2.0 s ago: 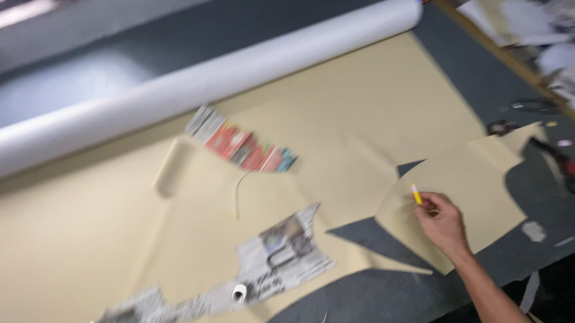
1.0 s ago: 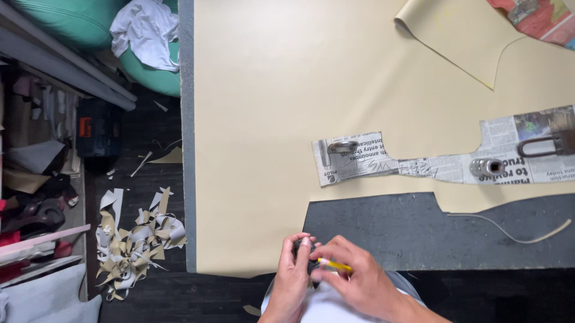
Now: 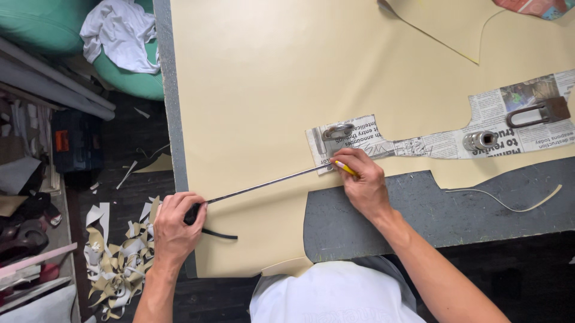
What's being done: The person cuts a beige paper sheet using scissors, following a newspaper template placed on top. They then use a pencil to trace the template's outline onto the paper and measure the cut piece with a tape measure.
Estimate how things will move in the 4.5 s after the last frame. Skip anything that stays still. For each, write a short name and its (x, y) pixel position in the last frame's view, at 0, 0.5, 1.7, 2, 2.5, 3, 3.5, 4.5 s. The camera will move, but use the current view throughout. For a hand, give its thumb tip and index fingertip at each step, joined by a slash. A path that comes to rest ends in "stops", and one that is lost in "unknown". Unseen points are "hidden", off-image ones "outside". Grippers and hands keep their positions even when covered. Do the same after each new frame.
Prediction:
yellow pencil: (345, 168) (388, 197) (404, 184) (403, 186) (399, 183) (373, 184) (333, 199) (224, 226)
black tape measure: (192, 213) (186, 206) (178, 215) (179, 214) (179, 214) (178, 216) (176, 219) (173, 222)
left hand: (204, 206)/(201, 200) (198, 201)/(194, 198) (191, 211)/(190, 207) (191, 210)/(191, 206) (191, 211)/(191, 207) (191, 211)/(190, 208) (188, 214)/(186, 212) (183, 219)/(183, 216)
right hand: (337, 167)/(333, 159) (381, 197)/(379, 182) (395, 192)/(391, 184) (393, 195)/(388, 187) (384, 186)/(374, 187) (364, 187)/(357, 179) (314, 229)/(311, 182) (215, 229)/(206, 219)

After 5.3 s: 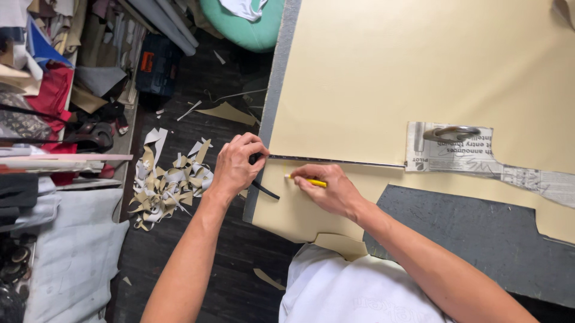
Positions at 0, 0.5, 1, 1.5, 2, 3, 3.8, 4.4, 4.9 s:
yellow pencil: (308, 180) (380, 207) (382, 203) (365, 193) (304, 154) (304, 148) (382, 241) (436, 240) (430, 237)
black tape measure: (255, 158) (264, 133) (262, 131) (259, 131) (252, 135) (254, 134) (258, 123) (266, 116) (265, 118)
left hand: (264, 158)/(265, 153) (275, 131)/(276, 127) (273, 130)/(274, 126) (269, 130)/(269, 127) (260, 133)/(261, 131) (262, 132)/(263, 130) (268, 124)/(269, 120) (277, 117)/(278, 112) (276, 120)/(277, 114)
right hand: (298, 180)/(293, 173) (369, 205)/(360, 192) (372, 204)/(363, 190) (353, 194)/(346, 180) (295, 156)/(291, 142) (296, 150)/(290, 138) (373, 242)/(361, 230) (427, 239)/(417, 225) (421, 235)/(411, 221)

